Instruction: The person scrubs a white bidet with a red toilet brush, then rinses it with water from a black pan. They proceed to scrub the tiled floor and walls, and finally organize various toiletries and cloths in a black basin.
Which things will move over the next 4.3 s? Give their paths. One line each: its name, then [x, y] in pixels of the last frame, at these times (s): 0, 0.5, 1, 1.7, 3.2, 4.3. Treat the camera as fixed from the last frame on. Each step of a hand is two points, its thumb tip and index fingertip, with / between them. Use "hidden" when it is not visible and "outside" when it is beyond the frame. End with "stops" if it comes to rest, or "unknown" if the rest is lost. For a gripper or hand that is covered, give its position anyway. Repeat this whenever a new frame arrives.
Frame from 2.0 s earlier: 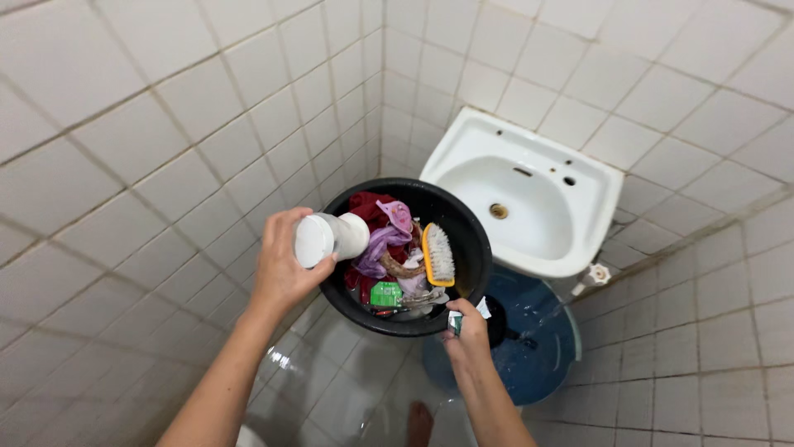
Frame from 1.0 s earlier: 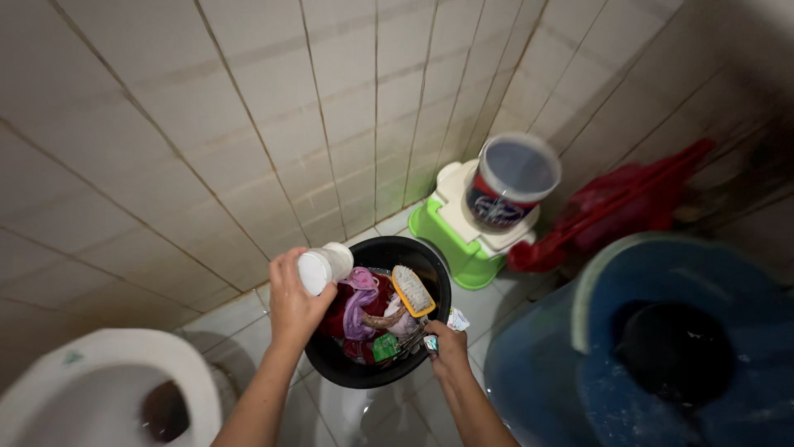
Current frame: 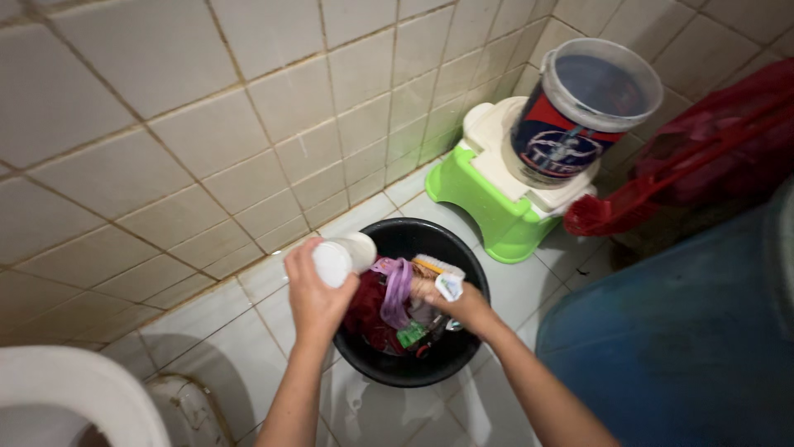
plastic jar with white lid: [342, 258] [375, 272] [405, 330] stops
brown patterned headband: [422, 293] [447, 298] [450, 282] [482, 223] [350, 212] [692, 132]
teal and white conditioner sachet: [448, 288] [465, 298] [477, 248] [607, 217] [389, 233] [709, 202]
pink and white sachet: hidden hidden hidden [618, 165] [488, 196] hidden
lilac cloth: [395, 289] [433, 272] [430, 306] stops
left hand: [352, 272]/[318, 238] [379, 284]/[357, 243] [418, 262]/[427, 259] [426, 196]/[438, 217] [377, 235]/[386, 233] [728, 195]/[734, 177]
right hand: [428, 298]/[435, 292] [450, 300]/[468, 306] [459, 258]/[470, 248] [620, 164]/[596, 160] [483, 190]/[477, 217] [706, 180]/[711, 174]

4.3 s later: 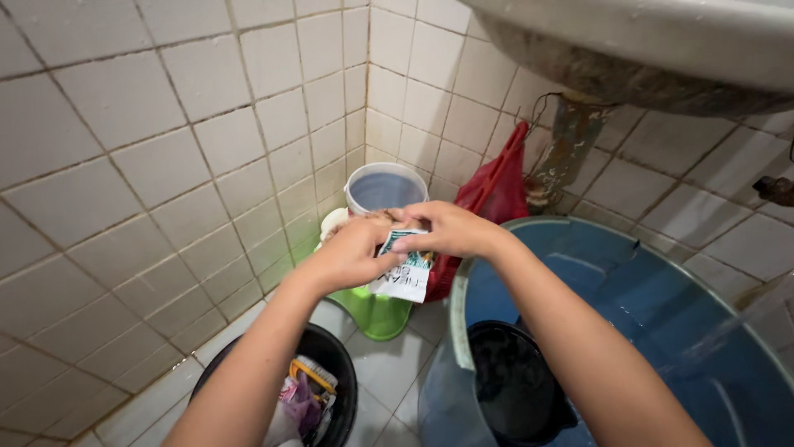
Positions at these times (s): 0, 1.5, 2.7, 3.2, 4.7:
brown patterned headband: [391, 219] [562, 188] [541, 191] [547, 174] [545, 182]
teal and white conditioner sachet: [404, 264] [502, 176] [527, 155] hidden [521, 152]
red plastic bag: [490, 199] [490, 199] [457, 209] [473, 206] [444, 195]
red toilet brush: [490, 184] [490, 184] [435, 203] [485, 179] [485, 179]
left hand: [404, 259]/[408, 246] [504, 212]/[495, 195] [451, 201]/[444, 190] [464, 164]/[470, 139] [447, 172]/[438, 157]
right hand: [398, 250]/[411, 243] [514, 169]/[509, 171] [527, 167]/[520, 167] [515, 151]/[505, 159] [532, 160]/[528, 158]

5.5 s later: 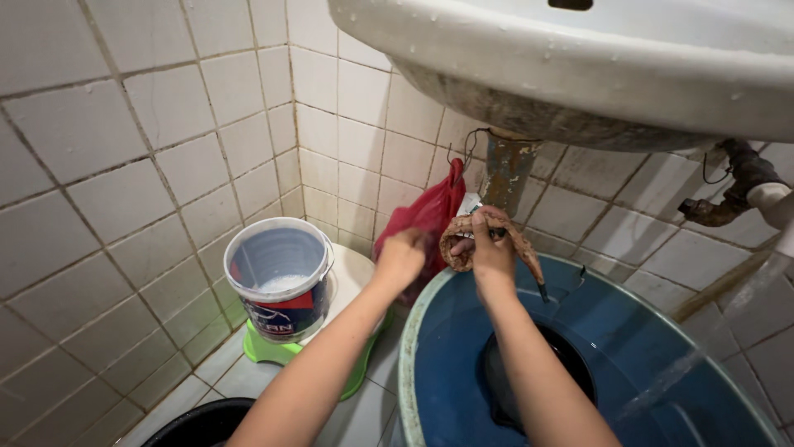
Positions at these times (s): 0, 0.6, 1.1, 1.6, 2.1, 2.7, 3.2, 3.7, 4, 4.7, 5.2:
brown patterned headband: [491, 236] [480, 236] [469, 229] [512, 233] [515, 252] [518, 253] [456, 162] [405, 186] [413, 186] [415, 176] [419, 194]
teal and white conditioner sachet: [470, 205] [464, 204] [441, 202] [494, 178] [489, 210] [496, 208] [399, 141] hidden hidden hidden hidden
red plastic bag: [419, 223] [417, 241] [383, 240] [410, 258] [420, 239] [404, 245] [392, 265] [379, 270] [380, 259] [373, 270] [382, 279]
left hand: [420, 231]/[425, 219] [427, 236]/[429, 212] [382, 201]/[374, 207] [412, 255]/[408, 250] [414, 228]/[413, 213] [373, 225]/[395, 198] [372, 254]/[383, 246] [360, 247]/[399, 234] [374, 213]/[379, 214] [383, 225]/[387, 222] [386, 240]/[392, 234]
right hand: [478, 213]/[475, 211] [463, 214]/[458, 231] [444, 216]/[443, 233] [494, 207]/[478, 209] [502, 230]/[494, 223] [506, 234]/[489, 232] [414, 162]/[410, 160] [404, 214]/[410, 204] [379, 214]/[381, 207] [388, 223]/[391, 203] [418, 218]/[407, 209]

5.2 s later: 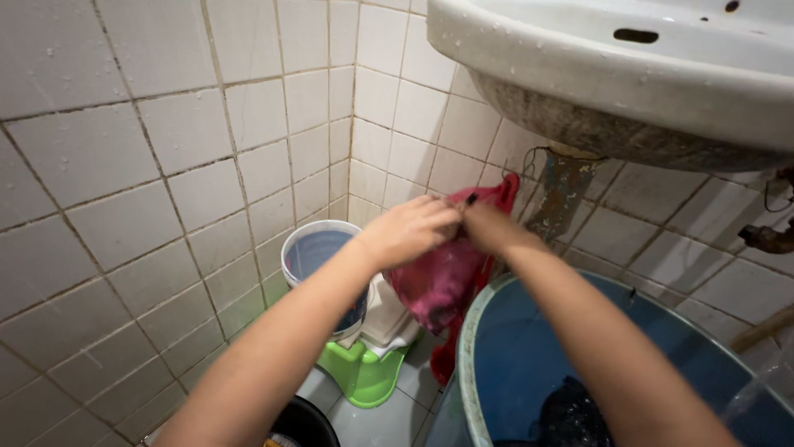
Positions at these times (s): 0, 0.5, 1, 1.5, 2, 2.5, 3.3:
red plastic bag: [440, 273] [437, 263] [410, 316] stops
green, white and pink detergent sachet: hidden hidden outside outside [205, 443] outside outside
left hand: [441, 240]/[446, 235] [432, 241]/[442, 236] [345, 301]/[353, 288] outside [222, 419]/[223, 404] [225, 426]/[220, 409] outside
right hand: [464, 224]/[453, 216] [461, 228]/[460, 221] [388, 221]/[405, 224] outside outside/[350, 394] outside/[389, 408] outside

